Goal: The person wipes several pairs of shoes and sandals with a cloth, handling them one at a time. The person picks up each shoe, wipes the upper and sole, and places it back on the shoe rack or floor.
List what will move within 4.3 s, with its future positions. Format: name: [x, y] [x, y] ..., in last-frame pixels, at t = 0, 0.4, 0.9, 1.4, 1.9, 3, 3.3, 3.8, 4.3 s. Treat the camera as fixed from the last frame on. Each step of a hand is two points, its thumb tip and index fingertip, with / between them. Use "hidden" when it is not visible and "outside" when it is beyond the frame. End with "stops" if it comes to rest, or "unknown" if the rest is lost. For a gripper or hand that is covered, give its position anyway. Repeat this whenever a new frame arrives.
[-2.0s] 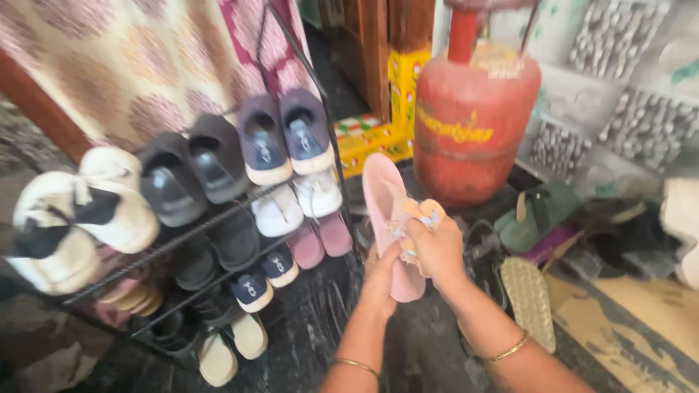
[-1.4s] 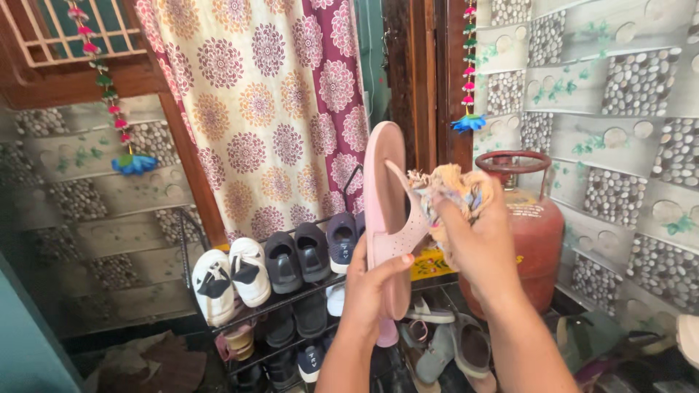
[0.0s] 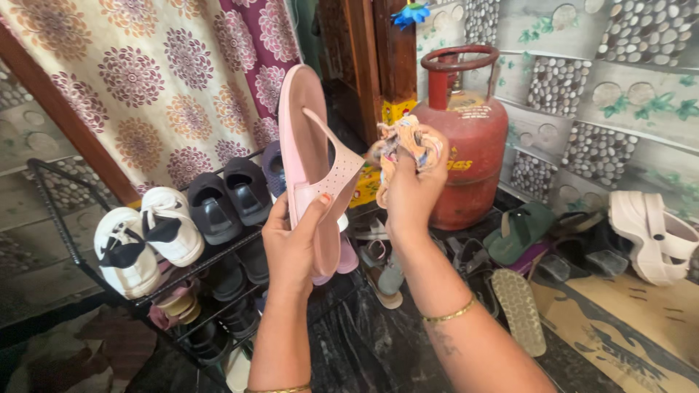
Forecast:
pink flip-flop: [313, 169] [306, 185] [333, 201] [332, 220] [325, 229] [329, 218] [309, 205] [262, 198] [264, 199]
peach patterned cloth: [406, 151] [369, 172] [342, 198] [326, 221] [353, 199] [351, 185] [365, 201] [297, 246] [300, 243]
left hand: [321, 200]/[314, 188] [310, 209]/[309, 197] [341, 245]/[316, 214] [329, 262]/[308, 232] [309, 238]/[326, 239] [306, 227]/[332, 227] [283, 214]/[318, 215] [256, 210]/[290, 202] [258, 207]/[281, 199]
right hand: [395, 150]/[408, 127] [365, 177]/[366, 153] [343, 215]/[333, 177] [325, 236]/[316, 210] [357, 209]/[347, 184] [365, 195]/[350, 166] [375, 203]/[366, 184] [297, 261]/[282, 238] [302, 254]/[294, 228]

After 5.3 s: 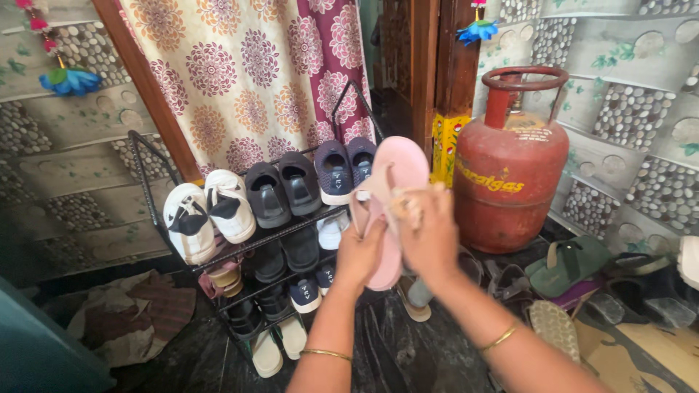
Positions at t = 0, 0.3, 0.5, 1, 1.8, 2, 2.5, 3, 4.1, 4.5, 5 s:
pink flip-flop: [389, 207] [374, 210] [382, 207] [372, 204] [369, 202] [381, 219] [434, 307] [389, 319] [348, 306] [339, 308] [339, 308]
peach patterned cloth: [408, 206] [399, 215] [442, 178] [429, 200] [404, 219] [418, 231] [460, 297] [412, 318] [367, 317] [377, 309] [431, 291]
left hand: [382, 220]/[379, 208] [366, 217]/[356, 202] [375, 219]/[364, 208] [367, 231]/[359, 203] [384, 231]/[358, 207] [407, 261]/[375, 227] [463, 324]/[420, 293] [402, 338]/[395, 333] [350, 320]/[338, 313] [350, 315]/[331, 334] [421, 287]/[433, 288]
right hand: [405, 215]/[412, 196] [396, 223]/[395, 202] [446, 172]/[454, 159] [426, 203]/[426, 182] [397, 228]/[409, 214] [414, 234]/[416, 226] [445, 306]/[442, 303] [405, 321]/[407, 317] [366, 315]/[369, 302] [376, 305]/[379, 293] [431, 296]/[438, 287]

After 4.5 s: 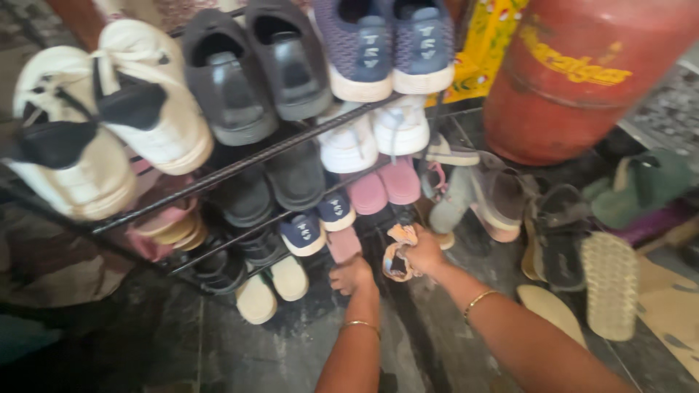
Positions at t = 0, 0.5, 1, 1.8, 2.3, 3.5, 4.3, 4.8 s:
pink flip-flop: [501, 231] [501, 231] [501, 231] [501, 231] [490, 212] [524, 212] outside outside
peach patterned cloth: [400, 251] [482, 236] [517, 221] [563, 230] [577, 230] [597, 193] hidden outside
dark purple-grey sandal: [498, 193] [498, 193] [498, 193] [540, 193] [537, 195] [504, 206] stops
grey-soled sandal with pink strap: [453, 201] [453, 201] [453, 201] [453, 201] [453, 201] [467, 212] [604, 307] [604, 307]
left hand: [357, 250]/[333, 272] [456, 223]/[469, 223] [478, 234]/[476, 229] [515, 238]/[492, 218] [505, 236]/[479, 244] [524, 219]/[524, 220] outside [556, 21]/outside
right hand: [399, 247]/[403, 230] [484, 243]/[490, 229] [523, 237]/[531, 212] [582, 228]/[574, 219] [579, 237]/[583, 222] [601, 172]/[601, 171] unknown

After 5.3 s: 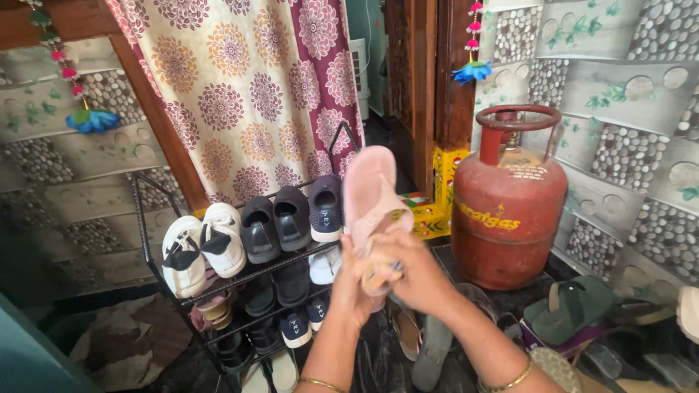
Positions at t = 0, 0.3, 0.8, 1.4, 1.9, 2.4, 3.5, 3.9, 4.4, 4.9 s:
pink flip-flop: [374, 213] [391, 227] [446, 271] [441, 259] [437, 256] [412, 235] [404, 240] [392, 232] [407, 238] [404, 245]
peach patterned cloth: [377, 266] [429, 210] [477, 217] [498, 203] [487, 218] [441, 217] [413, 229] [405, 232] [439, 211] [445, 215]
left hand: [343, 236]/[377, 234] [366, 239]/[385, 243] [427, 267]/[442, 278] [438, 278]/[428, 272] [427, 290]/[425, 270] [400, 242]/[386, 238] [393, 240]/[388, 253] [372, 235]/[370, 225] [391, 255]/[379, 246] [382, 244]/[381, 251]
right hand: [384, 274]/[373, 247] [428, 224]/[430, 200] [477, 225]/[466, 214] [499, 214]/[505, 198] [488, 224]/[492, 206] [444, 229]/[444, 208] [419, 238]/[429, 210] [413, 251]/[415, 218] [438, 231]/[437, 203] [449, 231]/[443, 206]

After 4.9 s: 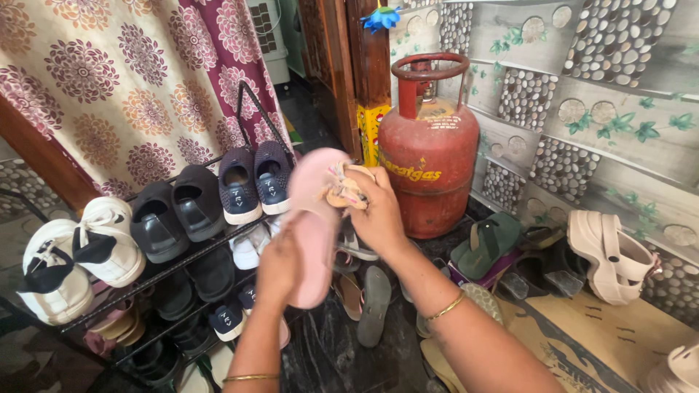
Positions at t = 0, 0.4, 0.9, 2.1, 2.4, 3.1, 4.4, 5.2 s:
pink flip-flop: [315, 224] [345, 241] [309, 217] [305, 352] [285, 358] [254, 359] [254, 341] [233, 342]
peach patterned cloth: [347, 188] [395, 171] [355, 234] [346, 367] [322, 383] [286, 356] [299, 343] [256, 357]
left hand: [287, 228]/[289, 234] [319, 244]/[315, 243] [311, 239]/[287, 219] [316, 390]/[317, 378] outside [261, 386]/[258, 371] [258, 344]/[252, 348] [235, 363]/[247, 366]
right hand: [354, 205]/[344, 179] [396, 185]/[405, 166] [331, 227]/[328, 217] [326, 365]/[329, 360] [312, 382]/[312, 380] [278, 356]/[278, 349] [293, 331]/[296, 336] [250, 330]/[253, 343]

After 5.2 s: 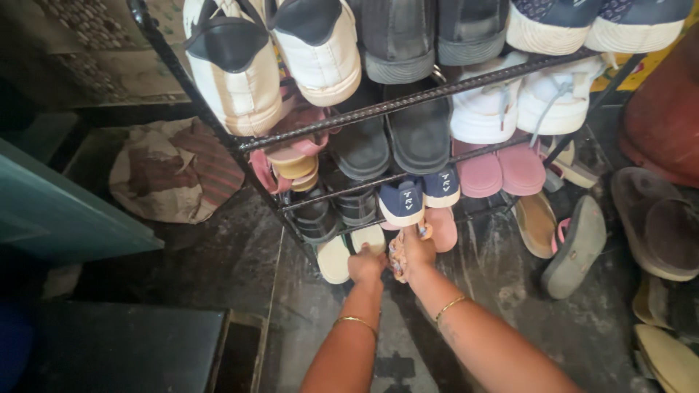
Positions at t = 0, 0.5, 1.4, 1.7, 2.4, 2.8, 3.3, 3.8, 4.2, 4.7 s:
pink flip-flop: [393, 225] [398, 238] [402, 233] [402, 235] [407, 238] stops
peach patterned cloth: [404, 251] [409, 268] [442, 251] [446, 254] [452, 285] [466, 253] [694, 265] outside outside outside
left hand: [365, 241]/[376, 250] [362, 256]/[373, 268] [404, 245]/[407, 257] [403, 247]/[408, 258] [434, 253]/[447, 280] [450, 222]/[454, 232] [686, 212]/[685, 235] outside outside [658, 257]/[645, 247]
right hand: [407, 217]/[404, 233] [411, 242]/[410, 246] [436, 232]/[445, 234] [442, 236]/[448, 236] [482, 259]/[464, 263] [471, 296]/[499, 250] outside outside outside outside

